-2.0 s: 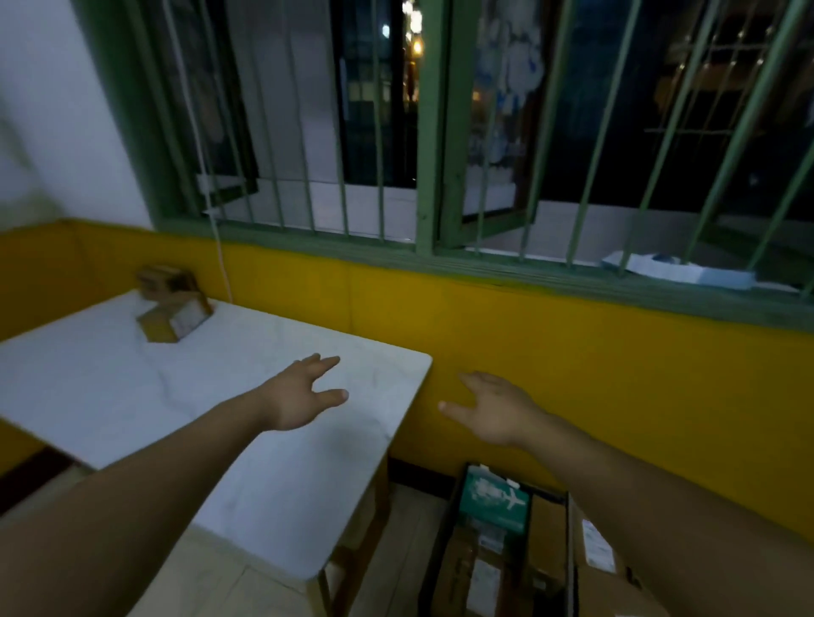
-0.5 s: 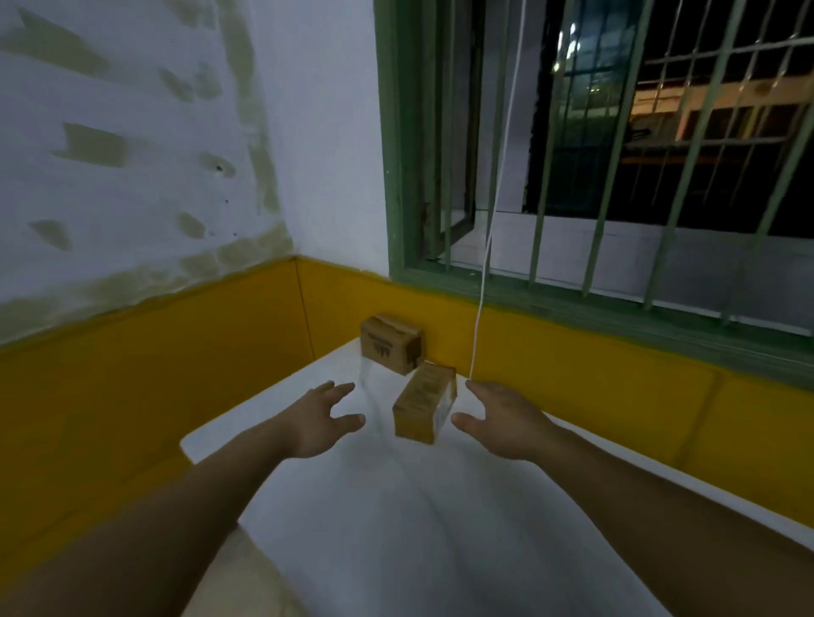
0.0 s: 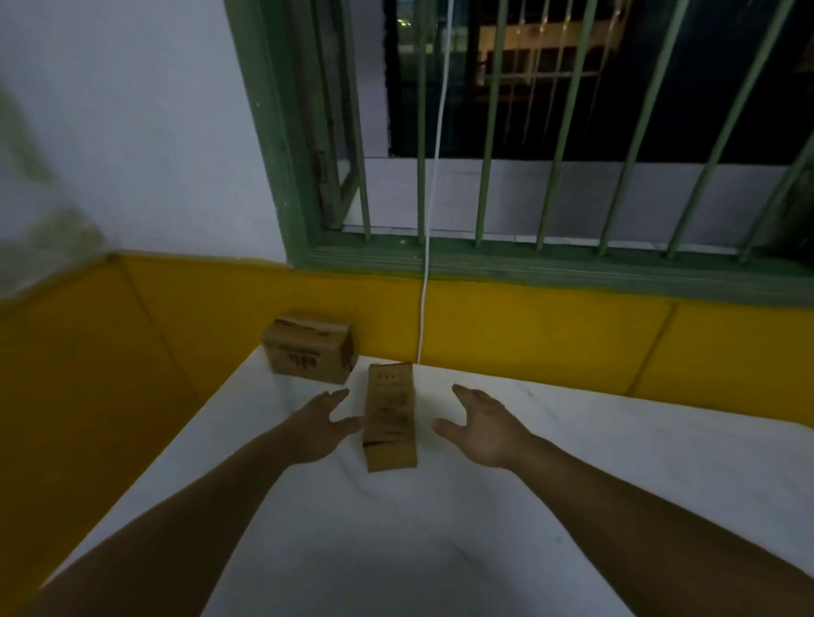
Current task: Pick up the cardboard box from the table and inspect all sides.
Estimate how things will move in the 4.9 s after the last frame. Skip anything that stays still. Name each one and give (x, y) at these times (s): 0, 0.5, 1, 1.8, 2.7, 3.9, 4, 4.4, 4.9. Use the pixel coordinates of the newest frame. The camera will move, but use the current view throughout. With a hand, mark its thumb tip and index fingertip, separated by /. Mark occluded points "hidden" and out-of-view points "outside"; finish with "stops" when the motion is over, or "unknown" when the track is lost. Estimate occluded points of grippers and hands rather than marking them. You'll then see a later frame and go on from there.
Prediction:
narrow cardboard box with yellow tape: (390, 416) (387, 411) (392, 318) (447, 184) (424, 193) (393, 182) (392, 182) (407, 163) (404, 148)
left hand: (364, 416)/(345, 386) (371, 416)/(365, 407) (371, 334)/(381, 320) (421, 194)/(423, 136) (370, 114)/(386, 81) (316, 83)/(367, 85) (331, 110)/(359, 83) (340, 126)/(354, 84) (321, 115)/(337, 90)
right hand: (429, 416)/(453, 379) (390, 430)/(405, 415) (393, 345)/(400, 323) (462, 178)/(493, 115) (477, 104)/(444, 86) (452, 109)/(428, 62) (447, 111)/(420, 59) (464, 102)/(445, 129) (466, 106)/(433, 128)

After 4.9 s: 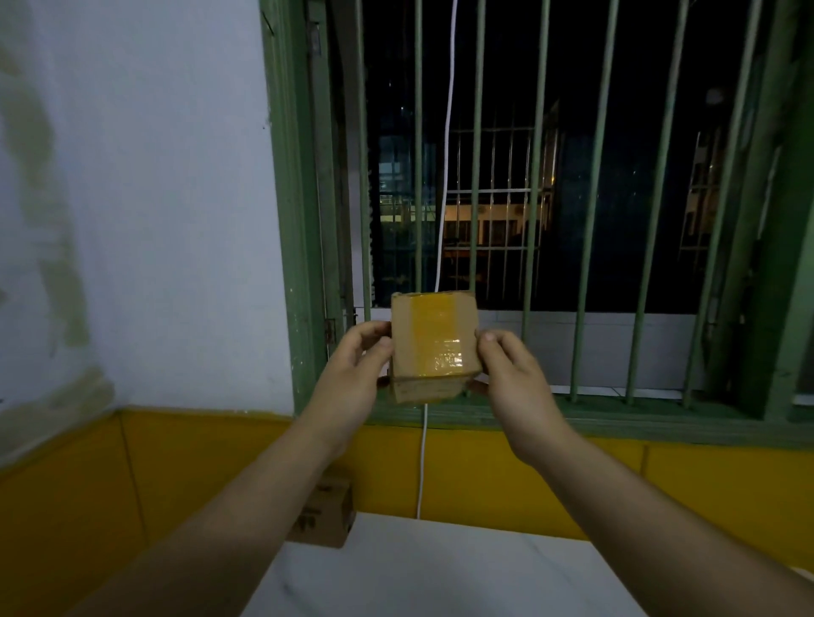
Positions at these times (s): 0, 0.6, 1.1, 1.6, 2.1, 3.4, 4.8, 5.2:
narrow cardboard box with yellow tape: (434, 346) (430, 364) (428, 356) (430, 356) (417, 359) (430, 343) (424, 351) (418, 351)
left hand: (385, 333)/(398, 320) (402, 364)/(403, 320) (392, 339)/(392, 328) (378, 324)/(399, 318) (364, 329)/(401, 334) (401, 353)/(391, 334) (367, 340)/(398, 342) (393, 355)/(401, 340)
right hand: (480, 329)/(460, 342) (459, 351)/(454, 308) (462, 341)/(464, 310) (455, 355)/(453, 316) (481, 338)/(463, 317) (459, 350)/(454, 317) (471, 348)/(463, 318) (452, 352)/(457, 326)

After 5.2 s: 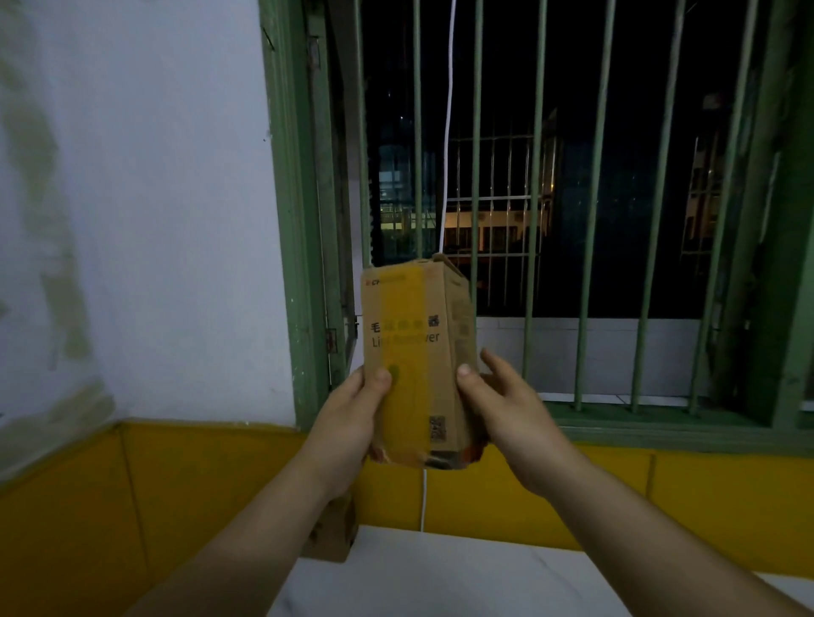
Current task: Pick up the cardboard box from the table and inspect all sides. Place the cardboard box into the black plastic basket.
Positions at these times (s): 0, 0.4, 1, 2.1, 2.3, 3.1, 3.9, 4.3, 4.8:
narrow cardboard box with yellow tape: (420, 363) (425, 360) (423, 363) (427, 366) (428, 369) (645, 494) hidden hidden hidden
left hand: (394, 367)/(403, 352) (401, 369)/(396, 341) (368, 354)/(387, 335) (384, 359)/(410, 341) (378, 360)/(408, 347) (593, 479)/(610, 451) unknown
right hand: (454, 364)/(460, 337) (455, 368)/(454, 335) (468, 359)/(457, 334) (474, 362)/(464, 340) (474, 371)/(465, 345) (698, 505)/(710, 458) unknown

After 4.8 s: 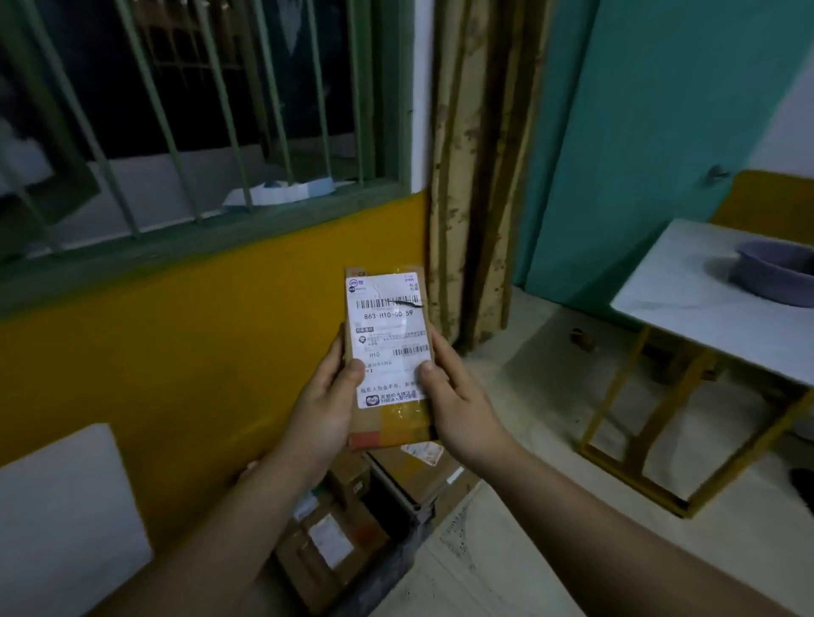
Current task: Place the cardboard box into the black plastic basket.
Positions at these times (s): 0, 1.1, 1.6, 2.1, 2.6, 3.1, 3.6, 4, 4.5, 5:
narrow cardboard box with yellow tape: (389, 356) (376, 467) (383, 509) (380, 510) (381, 516) (379, 517) (389, 492) (389, 492) (389, 492) hidden
left hand: (360, 355)/(352, 317) (358, 477)/(350, 464) (365, 514)/(361, 505) (369, 518)/(363, 511) (373, 529)/(358, 510) (389, 538)/(363, 514) (369, 515)/(335, 500) (363, 450)/(320, 443) (158, 594)/(35, 583) unknown
right hand: (414, 357)/(415, 321) (379, 463)/(369, 452) (384, 502)/(373, 498) (381, 514)/(376, 488) (383, 532)/(374, 507) (381, 532)/(371, 506) (387, 492)/(378, 468) (393, 427)/(378, 403) (280, 450)/(250, 404) outside

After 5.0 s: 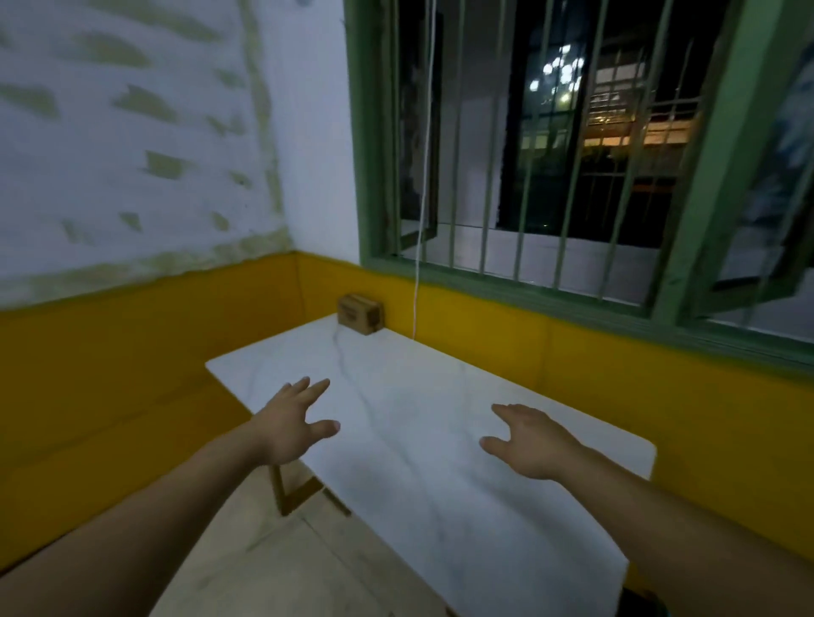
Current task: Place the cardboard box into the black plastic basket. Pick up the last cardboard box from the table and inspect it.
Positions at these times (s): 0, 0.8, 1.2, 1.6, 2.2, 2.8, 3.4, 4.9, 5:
wide brown cardboard box with black print: (360, 313) (360, 313) (360, 313) (360, 313) (355, 315) (355, 274) (381, 248) (388, 234) (393, 231)
left hand: (339, 417)/(325, 371) (311, 307)/(303, 291) (313, 289)/(314, 275) (321, 286)/(324, 277) (344, 297)/(340, 293) (335, 261)/(335, 251) (354, 237)/(350, 220) (342, 201)/(352, 205) (347, 208)/(353, 208)
right hand: (477, 435)/(494, 398) (372, 316)/(387, 304) (341, 295)/(359, 287) (342, 291)/(366, 285) (353, 304)/(377, 300) (350, 274)/(376, 261) (379, 253)/(408, 229) (402, 209)/(407, 213) (406, 220)/(415, 210)

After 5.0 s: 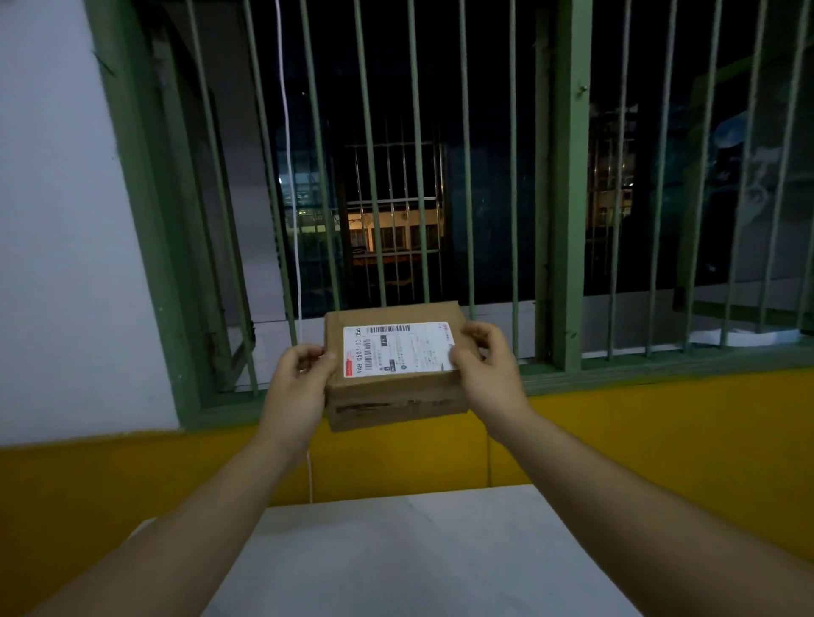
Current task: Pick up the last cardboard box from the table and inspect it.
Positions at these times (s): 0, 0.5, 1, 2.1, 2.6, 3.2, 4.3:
wide brown cardboard box with black print: (396, 364) (385, 358) (367, 381) (365, 362) (372, 374) (363, 358) (369, 370)
left hand: (325, 348)/(332, 346) (326, 356)/(314, 322) (298, 341)/(285, 321) (311, 348)/(306, 308) (313, 356)/(328, 347) (301, 355)/(316, 368) (291, 334)/(317, 340)
right hand: (455, 344)/(459, 326) (437, 346)/(454, 336) (405, 402)/(413, 376) (401, 354)/(401, 318) (396, 355)/(416, 322) (409, 346)/(405, 357) (390, 366)/(400, 322)

